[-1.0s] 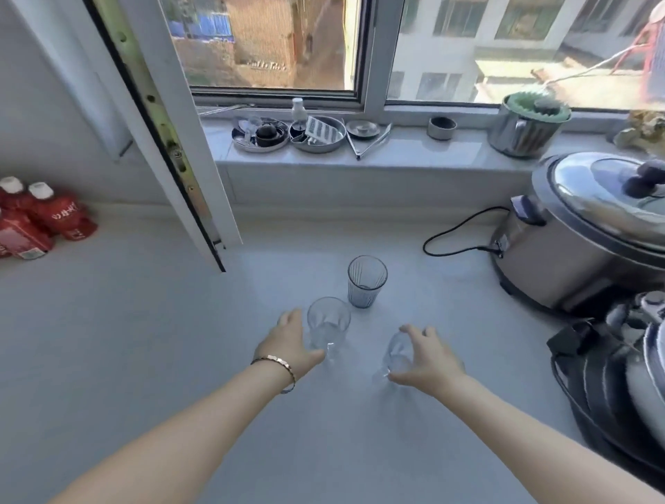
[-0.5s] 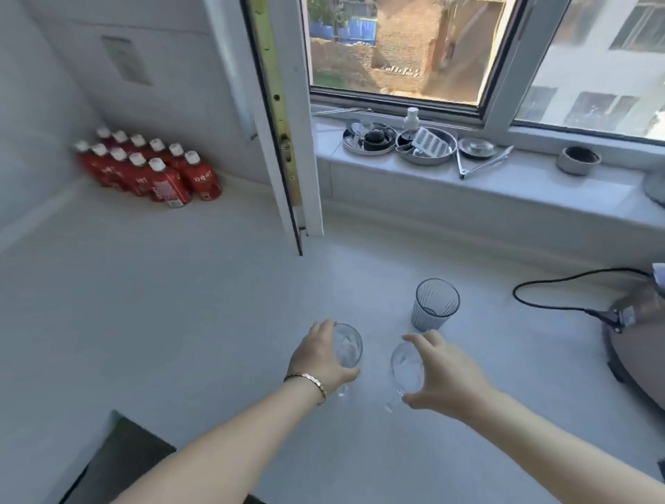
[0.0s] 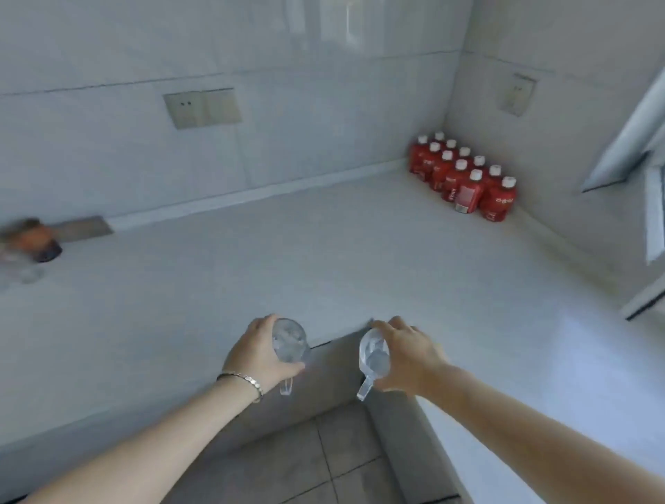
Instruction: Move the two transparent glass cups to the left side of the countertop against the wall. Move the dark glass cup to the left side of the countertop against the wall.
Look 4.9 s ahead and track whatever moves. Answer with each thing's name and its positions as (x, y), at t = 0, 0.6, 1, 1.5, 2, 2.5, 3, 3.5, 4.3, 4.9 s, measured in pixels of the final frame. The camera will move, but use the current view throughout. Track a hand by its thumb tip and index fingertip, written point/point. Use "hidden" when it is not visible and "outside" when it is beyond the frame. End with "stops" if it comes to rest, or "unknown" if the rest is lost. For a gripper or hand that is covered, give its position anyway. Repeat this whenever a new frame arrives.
transparent glass cup with handle: (289, 344) outside outside outside outside outside outside stops
transparent glass cup with handle: (374, 356) (67, 317) outside outside outside stops
left hand: (308, 365)/(286, 321) outside outside outside outside outside (4, 287)/(24, 284) (239, 352)/(240, 356) (549, 375)/(546, 379) (569, 363)/(563, 365)
right hand: (368, 379)/(368, 319) (53, 337)/(57, 287) outside outside outside outside (48, 323)/(75, 314) (298, 420)/(297, 429) outside outside

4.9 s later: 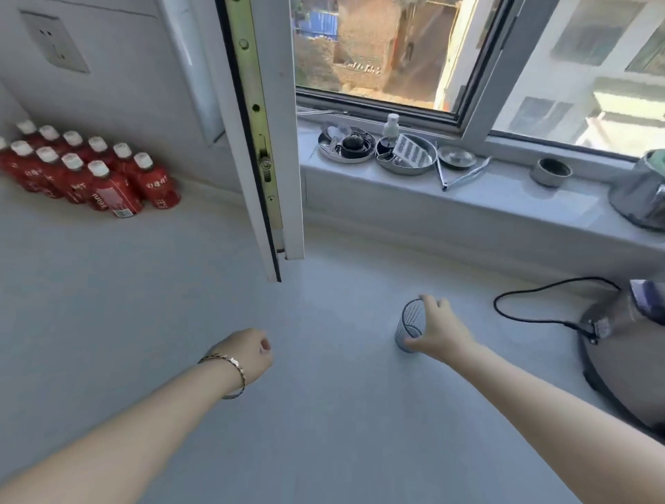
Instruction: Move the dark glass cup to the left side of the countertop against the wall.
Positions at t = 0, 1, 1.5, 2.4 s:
dark ribbed glass cup: (412, 325) outside hidden hidden

